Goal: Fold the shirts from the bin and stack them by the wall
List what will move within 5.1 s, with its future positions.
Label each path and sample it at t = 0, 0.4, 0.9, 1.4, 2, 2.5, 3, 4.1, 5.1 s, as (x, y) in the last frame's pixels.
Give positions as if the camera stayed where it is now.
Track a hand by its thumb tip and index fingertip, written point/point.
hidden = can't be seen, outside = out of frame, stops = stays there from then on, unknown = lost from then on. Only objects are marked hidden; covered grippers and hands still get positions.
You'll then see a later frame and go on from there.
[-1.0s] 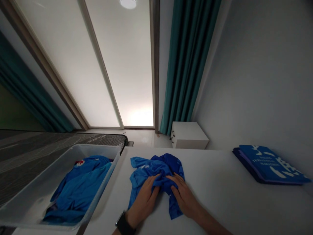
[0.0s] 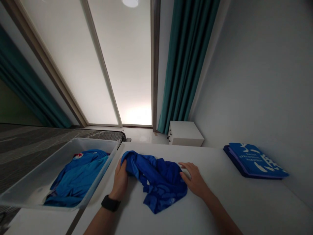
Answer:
blue Yantai Marathon T-shirt: (156, 179) (153, 179) (151, 169) (155, 168) (157, 167) (157, 162) (160, 168) (164, 158) (168, 154)
right hand: (182, 172)/(178, 166) (174, 190)/(165, 177) (176, 173)/(173, 178) (174, 173)/(172, 180) (174, 171)/(173, 172) (190, 154)/(186, 156) (189, 161)/(184, 159) (190, 159)/(186, 160) (193, 159)/(191, 160)

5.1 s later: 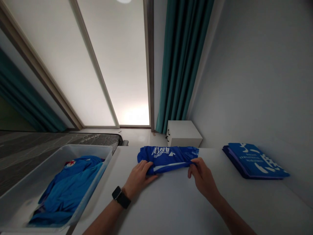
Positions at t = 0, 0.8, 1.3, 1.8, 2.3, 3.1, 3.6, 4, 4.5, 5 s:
blue Yantai Marathon T-shirt: (166, 159) (168, 160) (165, 143) (158, 156) (162, 162) (163, 162) (163, 185) (163, 182) (173, 179) (161, 188)
left hand: (152, 173)/(153, 165) (133, 152)/(137, 149) (138, 138)/(142, 133) (126, 163)/(129, 158) (144, 178)/(147, 166) (141, 175)/(143, 177) (141, 219)/(147, 217) (138, 180)/(136, 166) (147, 175)/(147, 162) (133, 188)/(130, 174)
right hand: (192, 164)/(190, 165) (191, 180)/(186, 174) (197, 145)/(195, 148) (186, 163)/(186, 168) (184, 175)/(186, 184) (183, 180)/(179, 179) (202, 225)/(188, 214) (192, 176)/(187, 165) (204, 181)/(208, 168) (194, 189)/(197, 175)

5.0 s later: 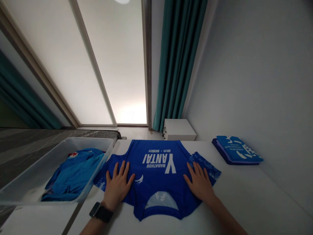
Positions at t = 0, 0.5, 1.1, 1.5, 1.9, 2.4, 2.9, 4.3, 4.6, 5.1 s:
blue Yantai Marathon T-shirt: (157, 174) (161, 173) (165, 177) (164, 176) (161, 174) (168, 175) (161, 177) (161, 179) (161, 184) (161, 183)
left hand: (133, 174)/(130, 162) (142, 158)/(143, 150) (143, 162)/(141, 153) (139, 146)/(137, 144) (131, 137)/(130, 139) (143, 152)/(146, 147) (131, 161)/(132, 153) (140, 151)/(138, 144) (139, 157)/(137, 148) (141, 148)/(140, 141)
right hand: (186, 173)/(188, 163) (181, 159)/(180, 151) (186, 165)/(186, 156) (185, 165)/(185, 157) (185, 166)/(184, 157) (189, 164)/(192, 155) (185, 159)/(183, 154) (179, 149)/(181, 142) (181, 156)/(183, 148) (178, 150)/(178, 143)

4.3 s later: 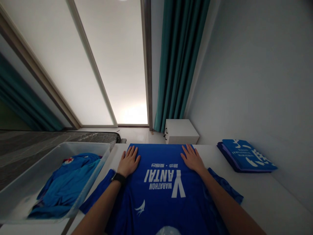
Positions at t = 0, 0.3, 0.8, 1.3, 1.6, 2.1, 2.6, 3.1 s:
blue Yantai Marathon T-shirt: (161, 188) (161, 194) (162, 193) (162, 194) (163, 197) (164, 197) (164, 195) (164, 191)
left hand: (139, 156)/(137, 148) (138, 163)/(136, 154) (140, 154)/(140, 146) (140, 160)/(138, 151) (140, 169)/(138, 159) (140, 165)/(141, 157) (144, 155)/(141, 148) (144, 150)/(142, 143)
right hand: (182, 154)/(183, 146) (184, 162)/(186, 153) (180, 155)/(180, 148) unknown

